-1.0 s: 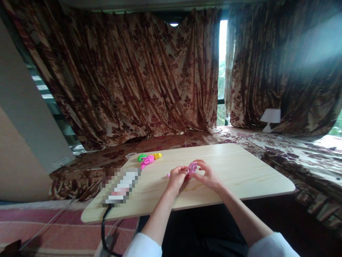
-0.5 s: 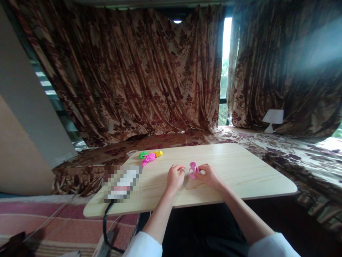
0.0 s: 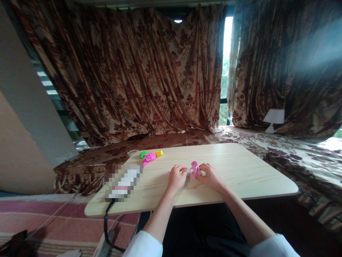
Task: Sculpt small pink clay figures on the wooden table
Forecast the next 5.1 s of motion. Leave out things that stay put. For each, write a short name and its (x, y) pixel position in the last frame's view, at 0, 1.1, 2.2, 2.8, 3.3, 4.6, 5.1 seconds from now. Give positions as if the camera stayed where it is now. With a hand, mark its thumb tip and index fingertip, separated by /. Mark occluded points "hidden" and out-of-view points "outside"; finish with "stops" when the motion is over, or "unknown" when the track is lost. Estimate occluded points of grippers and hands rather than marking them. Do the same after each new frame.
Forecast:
left hand: (184, 170)/(188, 170) (192, 164)/(192, 160) (192, 165)/(192, 160) (195, 166)/(196, 163) stops
right hand: (197, 175)/(196, 175) (201, 165)/(199, 162) (200, 162)/(198, 159) (195, 161)/(193, 162) (197, 160)/(193, 159) (200, 163)/(198, 166) (202, 165)/(199, 166)

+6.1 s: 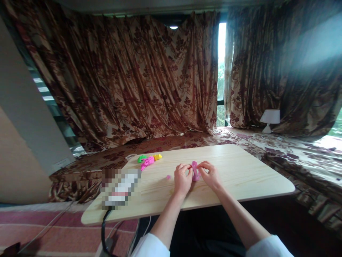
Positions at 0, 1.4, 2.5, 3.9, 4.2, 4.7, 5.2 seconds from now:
left hand: (192, 169)/(194, 168) (192, 169)/(194, 167) (192, 170)/(193, 167) (187, 177)/(186, 165) (186, 177)/(185, 165) (191, 173)/(187, 162) (193, 169)/(188, 159)
right hand: (201, 168)/(196, 169) (195, 165)/(192, 165) (203, 170)/(198, 163) (194, 174)/(193, 169) (195, 174)/(192, 168) (196, 173)/(193, 168) (195, 178)/(193, 168)

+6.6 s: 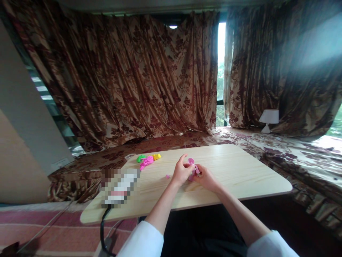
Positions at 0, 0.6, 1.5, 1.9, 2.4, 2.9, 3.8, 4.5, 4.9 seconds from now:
left hand: (194, 166)/(188, 154) (192, 172)/(187, 160) (190, 189)/(197, 188) (191, 190)/(198, 187) (191, 188)/(197, 187) (183, 168)/(184, 163) (194, 171)/(194, 169) (194, 171)/(194, 169) (190, 178)/(186, 166)
right hand: (192, 178)/(193, 173) (194, 173)/(192, 170) (195, 175)/(192, 170) (194, 177)/(192, 172) (197, 172)/(194, 169) (199, 169)/(196, 167) (199, 169)/(195, 169) (194, 163)/(190, 160) (193, 171)/(190, 167)

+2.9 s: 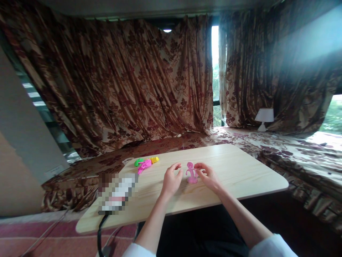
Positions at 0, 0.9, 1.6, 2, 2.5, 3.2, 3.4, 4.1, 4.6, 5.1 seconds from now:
left hand: (181, 170)/(182, 165) (192, 172)/(193, 171) (192, 172)/(192, 170) (188, 180)/(184, 168) (186, 180)/(180, 166) (190, 191)/(195, 190) (191, 191)/(196, 188) (193, 191)/(197, 188) (186, 176)/(182, 164) (192, 171)/(193, 170)
right hand: (197, 170)/(194, 168) (197, 170)/(193, 170) (192, 165)/(188, 161) (191, 173)/(189, 169) (191, 174)/(187, 172) (191, 176)/(187, 173) (189, 175)/(186, 173) (196, 180)/(191, 176) (195, 180)/(194, 179) (197, 180)/(194, 177)

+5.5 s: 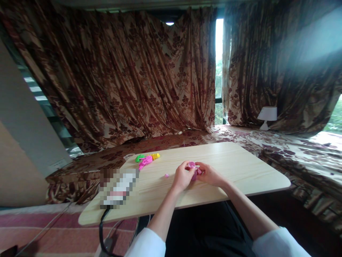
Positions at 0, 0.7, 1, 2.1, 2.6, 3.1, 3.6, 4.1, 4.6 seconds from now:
left hand: (194, 168)/(196, 164) (194, 186)/(199, 183) (196, 188)/(198, 186) (200, 192)/(201, 179) (201, 191)/(200, 180) (198, 190)/(198, 179) (193, 182)/(193, 175) (193, 184)/(193, 176) (194, 186)/(194, 178)
right hand: (196, 177)/(192, 167) (196, 177)/(195, 175) (195, 176)/(195, 176) (193, 170)/(192, 169) (194, 171)/(195, 173) (195, 169)/(194, 171) (203, 174)/(198, 176) (205, 178)/(198, 178) (203, 181)/(195, 179)

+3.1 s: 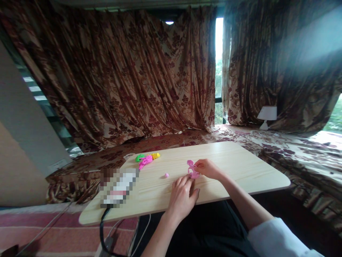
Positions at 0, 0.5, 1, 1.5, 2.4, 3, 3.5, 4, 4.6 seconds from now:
left hand: (199, 190)/(198, 179) (194, 181)/(193, 174) (194, 183)/(193, 176) (194, 185)/(195, 177) (195, 184)/(197, 177) (185, 176)/(188, 173) (191, 181)/(193, 177) stops
right hand: (195, 168)/(194, 170) (203, 173)/(198, 175) (205, 177)/(198, 177) (204, 180)/(195, 178) (207, 172)/(201, 170) (195, 167)/(194, 169) (193, 170)/(192, 171) (194, 171)/(191, 168) (195, 165)/(193, 163)

